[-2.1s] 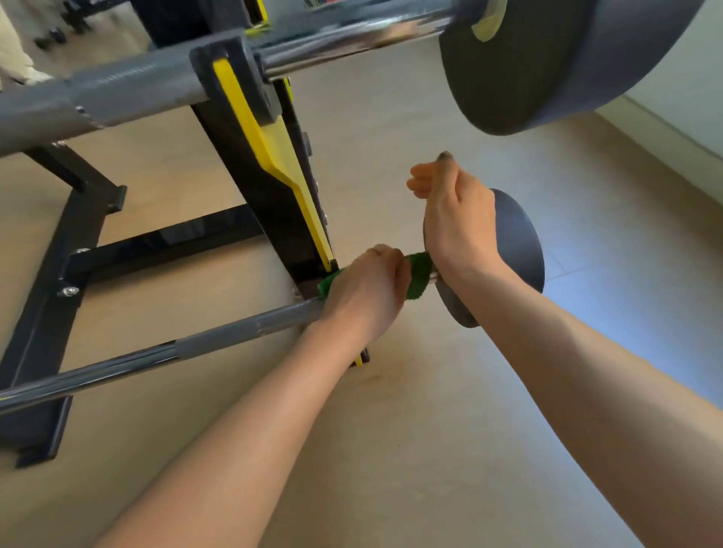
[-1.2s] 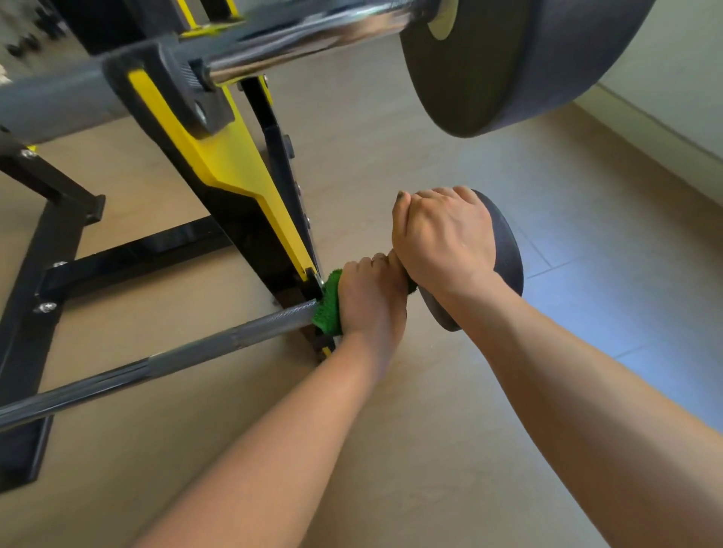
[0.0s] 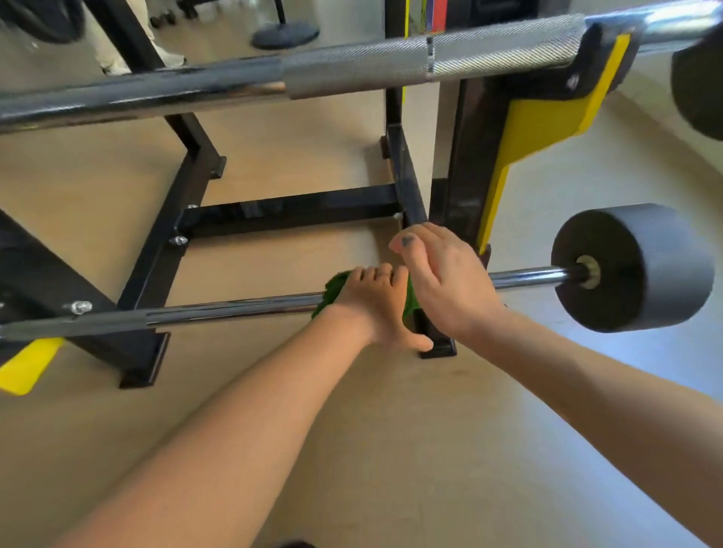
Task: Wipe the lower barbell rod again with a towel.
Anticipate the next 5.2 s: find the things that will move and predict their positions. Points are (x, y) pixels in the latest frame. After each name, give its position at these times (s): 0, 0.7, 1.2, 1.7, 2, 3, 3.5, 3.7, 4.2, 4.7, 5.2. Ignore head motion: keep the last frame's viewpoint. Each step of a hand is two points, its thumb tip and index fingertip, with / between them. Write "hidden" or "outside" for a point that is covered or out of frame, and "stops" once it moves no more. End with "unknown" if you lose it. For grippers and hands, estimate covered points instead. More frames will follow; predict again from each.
green towel: (356, 294) (341, 307) (328, 304) (315, 297) (325, 307) (320, 297) (293, 309) (225, 312) (280, 315) (151, 310) (309, 301)
left hand: (437, 343)/(405, 281) (304, 328)/(292, 314) (299, 318)/(286, 313) (298, 314)/(287, 314) (303, 311)/(284, 316) (300, 319)/(289, 303) (233, 320)/(211, 321) (234, 320)/(209, 319) (148, 324)/(130, 328) (154, 324)/(129, 323) (149, 325)/(136, 327)
right hand: (412, 233)/(394, 251) (344, 332)/(356, 315) (337, 321)/(344, 310) (341, 308)/(330, 296) (334, 328)/(343, 319) (344, 301)/(336, 289) (309, 326)/(317, 316) (234, 325)/(241, 315) (289, 328)/(295, 317) (172, 318)/(169, 311) (324, 312)/(323, 299)

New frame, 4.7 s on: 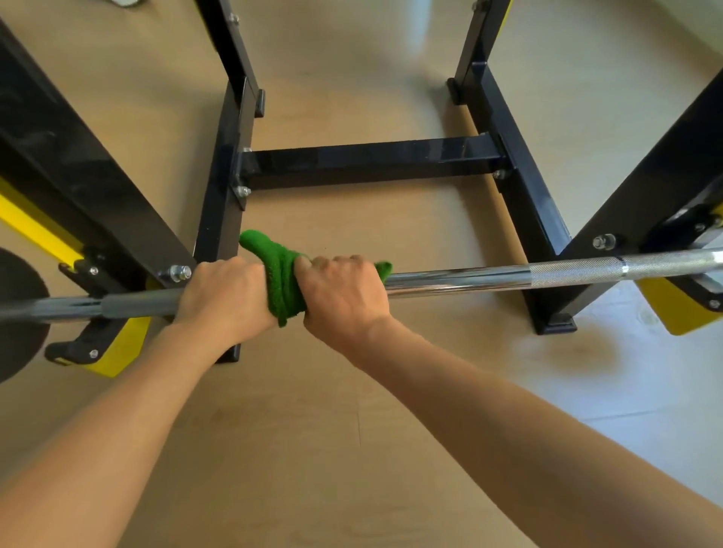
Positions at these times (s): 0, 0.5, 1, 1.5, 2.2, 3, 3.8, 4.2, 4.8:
green towel: (290, 280) (479, 273) (293, 282) (434, 276) (301, 299) (223, 296) (217, 286) (182, 295) (177, 295)
left hand: (286, 298)/(260, 296) (279, 298)/(269, 301) (284, 291)/(262, 296) (277, 297)/(268, 297) (227, 317)/(211, 292) (215, 300)/(203, 302) (203, 312)/(203, 278) (142, 312)/(147, 278) (42, 279)/(62, 282)
right hand: (316, 291)/(312, 282) (501, 287)/(503, 272) (301, 294)/(304, 284) (461, 287)/(460, 273) (318, 310)/(330, 297) (241, 302)/(243, 294) (230, 300)/(233, 291) (191, 305)/(197, 297) (199, 309)/(189, 296)

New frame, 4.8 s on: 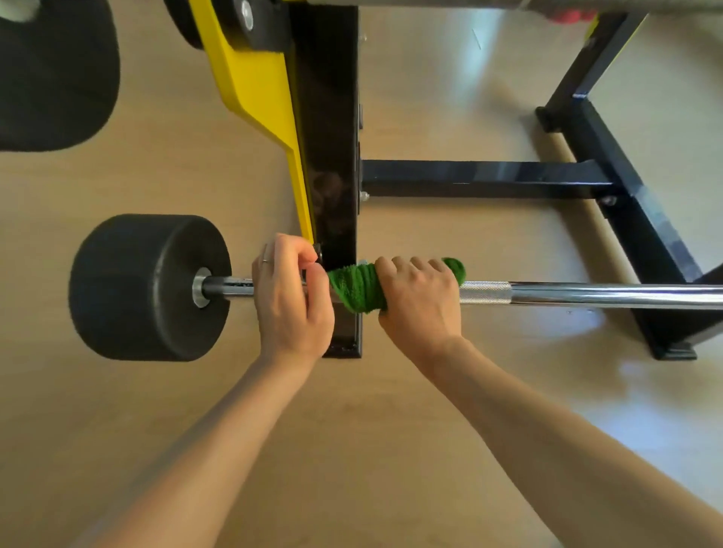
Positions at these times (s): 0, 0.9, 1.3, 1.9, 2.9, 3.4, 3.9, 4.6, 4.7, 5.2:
green towel: (373, 286) (356, 287) (377, 291) (260, 335) (248, 295) (274, 305) (306, 282) (304, 285) (260, 314) (271, 281)
left hand: (307, 258)/(313, 262) (293, 255)/(299, 256) (146, 237)/(133, 205) (120, 245)/(146, 222) (114, 256)/(145, 223) (122, 255)/(148, 223) (122, 253)/(157, 226) (120, 253)/(155, 228) (120, 252)/(156, 227) (126, 259)/(152, 226)
right hand: (390, 301)/(387, 288) (376, 298)/(371, 282) (381, 322)/(374, 278) (279, 348)/(257, 313) (255, 305)/(223, 278) (229, 326)/(240, 299) (220, 288)/(223, 287) (218, 284)/(222, 288) (218, 309)/(227, 296) (251, 302)/(237, 266)

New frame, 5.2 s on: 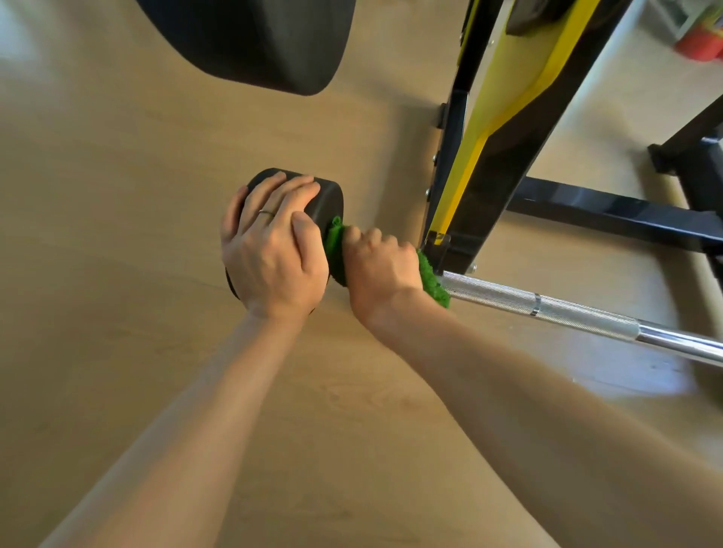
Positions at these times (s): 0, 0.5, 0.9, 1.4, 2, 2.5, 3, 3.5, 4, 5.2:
green towel: (384, 260) (370, 291) (365, 291) (378, 254) (407, 280) (400, 264) (415, 288) (469, 275) (629, 290) (565, 78)
left hand: (289, 208)/(308, 183) (290, 203)/(311, 183) (286, 206)/(309, 182) (287, 208)/(308, 181) (288, 207)/(310, 184) (376, 195)/(377, 172) (395, 243)/(387, 252) (523, 224)/(475, 229) (658, 257)/(548, 133) (503, 66)/(613, 15)
right hand: (361, 276)/(355, 239) (345, 279)/(350, 267) (335, 270)/(341, 256) (381, 282)/(374, 237) (342, 263)/(342, 248) (409, 259)/(387, 226) (452, 289)/(412, 261) (549, 282)/(488, 225) (576, 243)/(525, 180) outside

